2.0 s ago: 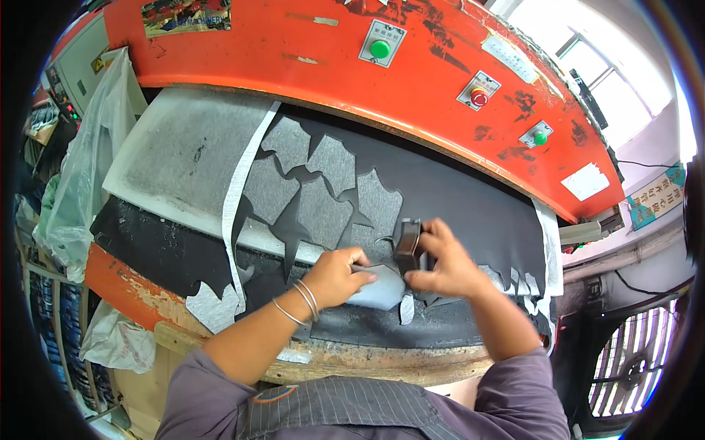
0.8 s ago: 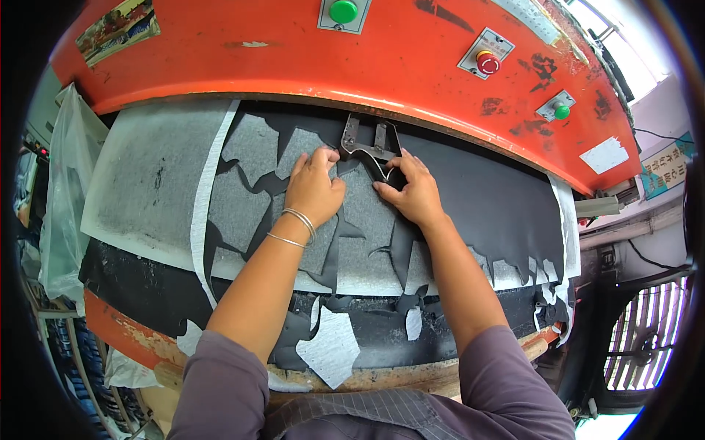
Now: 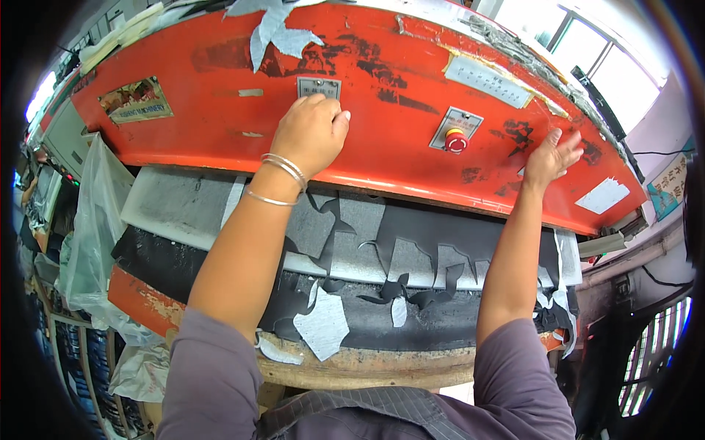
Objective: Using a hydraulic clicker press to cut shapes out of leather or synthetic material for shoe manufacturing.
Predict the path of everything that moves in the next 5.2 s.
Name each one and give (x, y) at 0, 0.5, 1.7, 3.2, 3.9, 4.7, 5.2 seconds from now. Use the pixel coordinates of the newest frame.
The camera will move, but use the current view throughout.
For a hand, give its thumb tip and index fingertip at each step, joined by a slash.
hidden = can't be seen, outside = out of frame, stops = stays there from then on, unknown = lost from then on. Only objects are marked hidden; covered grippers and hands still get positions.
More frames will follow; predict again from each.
steel cutting die: hidden hidden (336, 215) (421, 215) (413, 212) (446, 246) (446, 246)
sliding press table with wooden rail: (352, 368) (339, 368) (377, 370) (377, 370) (377, 370) (377, 370) (384, 371)
left hand: (347, 112)/(329, 122) (325, 386)/(321, 380) (313, 273)/(298, 229) (382, 227)/(380, 198) (379, 227)/(377, 194) (323, 153)/(317, 157) (396, 393)/(390, 386)
right hand: (557, 128)/(578, 139) (329, 402)/(329, 380) (344, 248)/(344, 219) (421, 248)/(430, 219) (420, 248)/(428, 221) (586, 189)/(600, 175) (410, 406)/(413, 380)

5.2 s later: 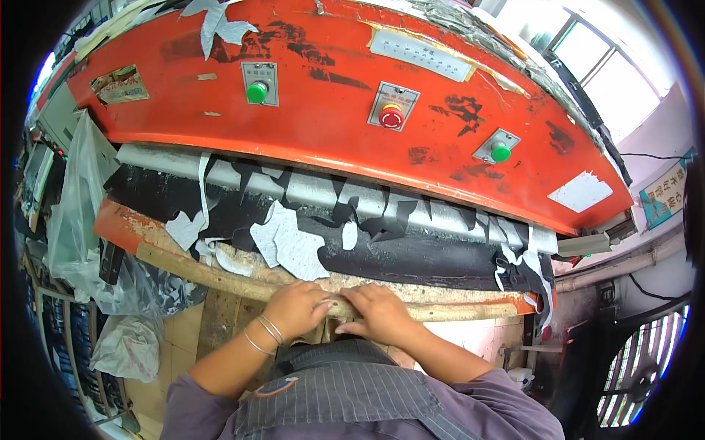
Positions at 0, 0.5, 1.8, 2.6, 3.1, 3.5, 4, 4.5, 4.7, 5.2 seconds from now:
steel cutting die: (371, 155) (371, 155) (413, 168) (376, 123) (370, 123) (370, 139) (370, 139) (370, 139) (370, 139) (368, 121)
grey cut leather piece: hidden hidden (312, 247) (328, 246) stops
sliding press table with wooden rail: (333, 301) (333, 306) (335, 307) (335, 307) (335, 307) (335, 307) (335, 307) (335, 302) (343, 322) (338, 338)
left hand: (329, 305)/(326, 300) (329, 296)/(324, 291) (334, 257)/(319, 252) (347, 142)/(345, 120) (342, 141)/(341, 119) (329, 124)/(328, 117) (312, 162)/(305, 166) (327, 299)/(320, 298) (326, 299)/(317, 300) (339, 252)/(344, 250)
right hand: (343, 324)/(346, 294) (351, 306)/(352, 285) (408, 200)/(407, 192) (380, 145)/(390, 153) (373, 154)/(395, 132) (414, 126)/(432, 119) (417, 176)/(424, 160) (337, 318)/(337, 296) (347, 314)/(351, 298) (359, 128)/(382, 120)

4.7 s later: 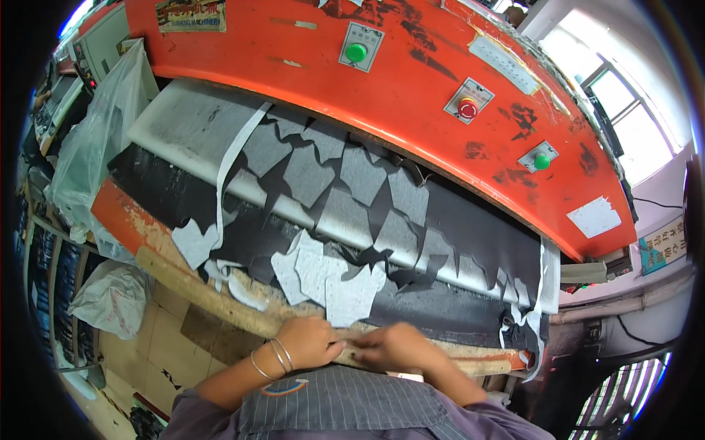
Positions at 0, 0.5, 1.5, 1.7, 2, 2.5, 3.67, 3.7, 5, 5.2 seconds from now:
steel cutting die: (410, 170) (407, 143) (447, 205) (439, 205) (442, 207) (444, 205) hidden hidden (465, 273) (468, 239)
grey cut leather piece: hidden hidden hidden hidden hidden hidden hidden hidden (449, 268) (422, 289)
sliding press table with wooden rail: (336, 343) (326, 353) (326, 353) (326, 353) (326, 353) (326, 353) (353, 311) (353, 310) (369, 334) (369, 334)
left hand: (340, 344)/(328, 342) (363, 298)/(367, 294) (394, 239)/(397, 199) (410, 224)/(411, 191) (413, 211)/(414, 177) (413, 210)/(417, 181) (392, 348)/(396, 334) (388, 348)/(395, 332) (447, 267)/(442, 261) (414, 281)/(406, 277)
right hand: (361, 361)/(364, 342) (397, 150)/(422, 145) (452, 231)/(449, 229) (451, 229)/(445, 228) (435, 242)/(456, 210) (438, 234)/(456, 212) (400, 353)/(406, 332) (400, 352)/(407, 333) (465, 279)/(459, 266) (471, 260)/(473, 243)

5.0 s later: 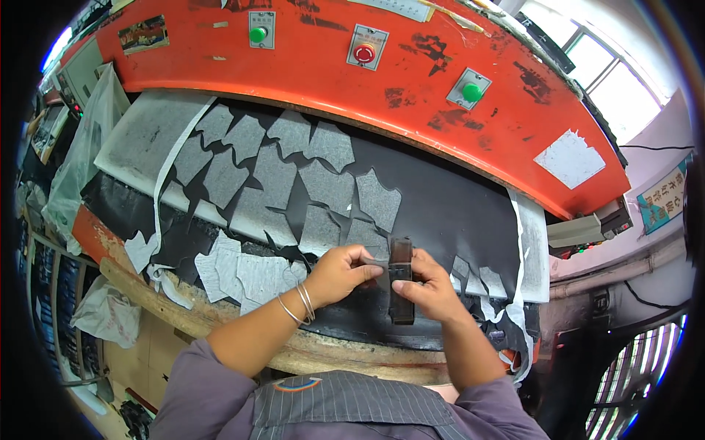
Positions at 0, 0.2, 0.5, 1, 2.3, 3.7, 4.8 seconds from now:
steel cutting die: (401, 280) (410, 235) (405, 185) (394, 166) hidden (381, 148) (424, 217)
grey cut leather piece: (378, 275) (349, 301) (325, 265) stops
left hand: (379, 273)/(376, 265) (339, 291)/(333, 286) (330, 208)/(332, 180) (349, 170)/(350, 142) (231, 45)/(220, 60) (393, 288)/(392, 280) (392, 231)/(391, 194)
right hand: (396, 289)/(392, 271) (413, 262)/(416, 240) (421, 220)/(411, 215) (390, 199)/(405, 187) (469, 113)/(478, 119) (374, 155)/(396, 146) (442, 244)/(430, 230)

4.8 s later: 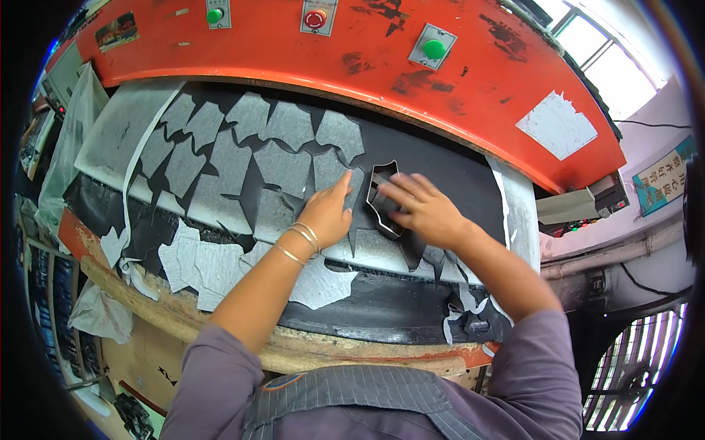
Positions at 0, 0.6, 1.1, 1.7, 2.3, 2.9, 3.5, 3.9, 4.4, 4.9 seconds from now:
steel cutting die: (386, 198) (391, 195) (391, 196) (391, 196) (391, 196) (406, 255) (422, 169) (403, 169) (394, 150) (396, 165)
grey cut leather piece: hidden hidden hidden hidden hidden (386, 253) (313, 317) stops
sliding press table with wooden rail: (303, 352) (303, 352) (303, 352) (289, 319) (296, 332) (301, 350) stops
left hand: (348, 214)/(347, 174) (351, 207)/(360, 171) (216, 134)/(206, 109) (260, 307)/(265, 291) (288, 339)/(275, 336) (374, 258)/(376, 216) (326, 264)/(317, 227) (352, 162)/(358, 137) (356, 160)/(357, 131) (320, 144)/(323, 128)
right hand: (407, 228)/(393, 213) (383, 237)/(402, 202) (393, 230)/(434, 194) (299, 353)/(313, 315) (324, 323)/(339, 306) (401, 264)/(397, 237) (422, 206)/(423, 204) (385, 217)/(410, 189) (397, 180)/(408, 165) (405, 189)/(429, 161)

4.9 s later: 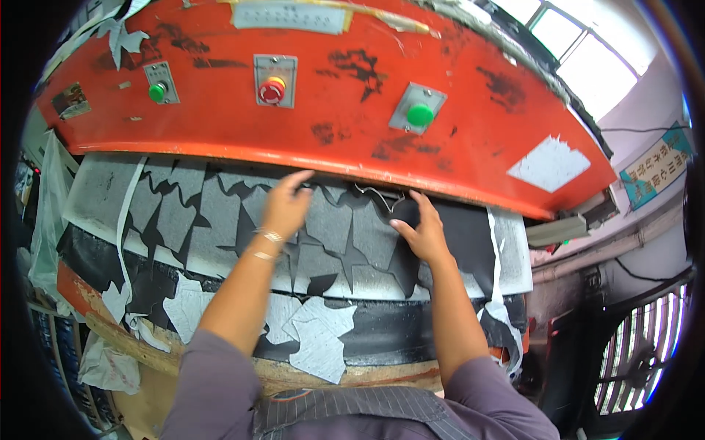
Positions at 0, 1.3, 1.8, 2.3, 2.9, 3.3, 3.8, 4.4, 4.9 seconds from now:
steel cutting die: (380, 195) (380, 195) (371, 165) (402, 307) (420, 227) (424, 226) (424, 228) (426, 228) (429, 245)
grey cut leather piece: hidden hidden hidden (393, 315) (371, 329) stops
sliding press table with wooden rail: (314, 383) (318, 387) (346, 378) stops
left hand: (307, 192)/(308, 175) (324, 399)/(316, 399) (400, 355)/(396, 351) (396, 316)/(390, 284) (401, 275)/(400, 253) (398, 250)/(401, 229) (396, 252)/(400, 234) (397, 251)/(403, 235) (206, 177)/(189, 155)
right hand: (394, 224)/(415, 192) (362, 415)/(352, 395) (361, 180)/(389, 163) (416, 323)/(401, 300) (443, 257)/(443, 257) (430, 268)/(446, 230) (439, 265)/(444, 237) (436, 264)/(443, 236) (430, 253)/(454, 216)

